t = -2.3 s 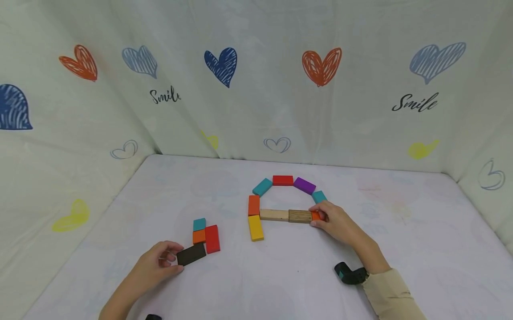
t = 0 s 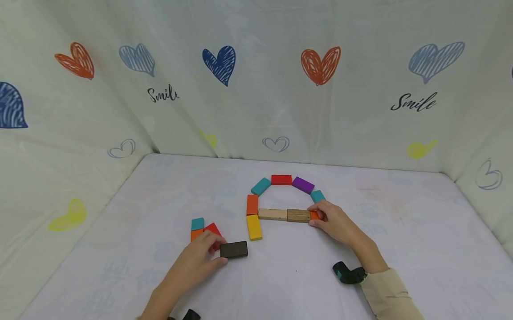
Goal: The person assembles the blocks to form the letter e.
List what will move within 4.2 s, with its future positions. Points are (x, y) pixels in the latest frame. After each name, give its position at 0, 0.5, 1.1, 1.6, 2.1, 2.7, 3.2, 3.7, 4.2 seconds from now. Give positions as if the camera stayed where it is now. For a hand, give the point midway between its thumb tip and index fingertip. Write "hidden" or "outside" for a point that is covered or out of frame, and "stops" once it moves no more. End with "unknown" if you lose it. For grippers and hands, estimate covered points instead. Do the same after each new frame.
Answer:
dark brown rectangular block: (234, 250) (241, 247) (239, 247) (243, 248) (259, 253) (270, 250) (273, 249) stops
left hand: (223, 256) (230, 254) (229, 253) (234, 256) (249, 257) (263, 253) (268, 252) stops

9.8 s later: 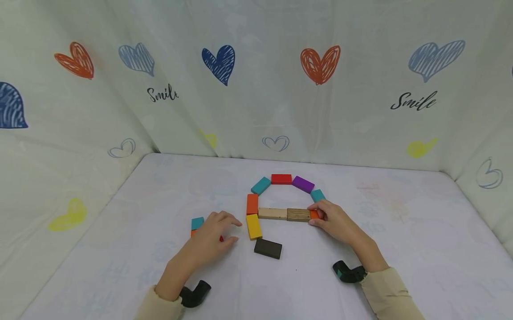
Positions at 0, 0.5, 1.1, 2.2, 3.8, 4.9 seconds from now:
red rectangular block: (221, 239) (214, 235) (215, 237) (232, 238) (296, 253) (295, 254)
left hand: (236, 236) (210, 235) (212, 241) (221, 242) (286, 258) (284, 259)

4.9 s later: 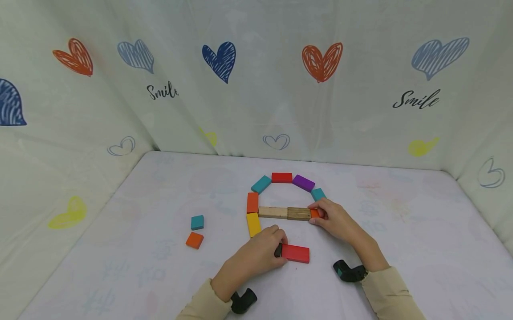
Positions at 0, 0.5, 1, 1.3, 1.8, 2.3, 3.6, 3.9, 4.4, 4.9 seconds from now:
left hand: (285, 258) (284, 258) (285, 256) (274, 249) (234, 237) (198, 239) (188, 244) (188, 244) stops

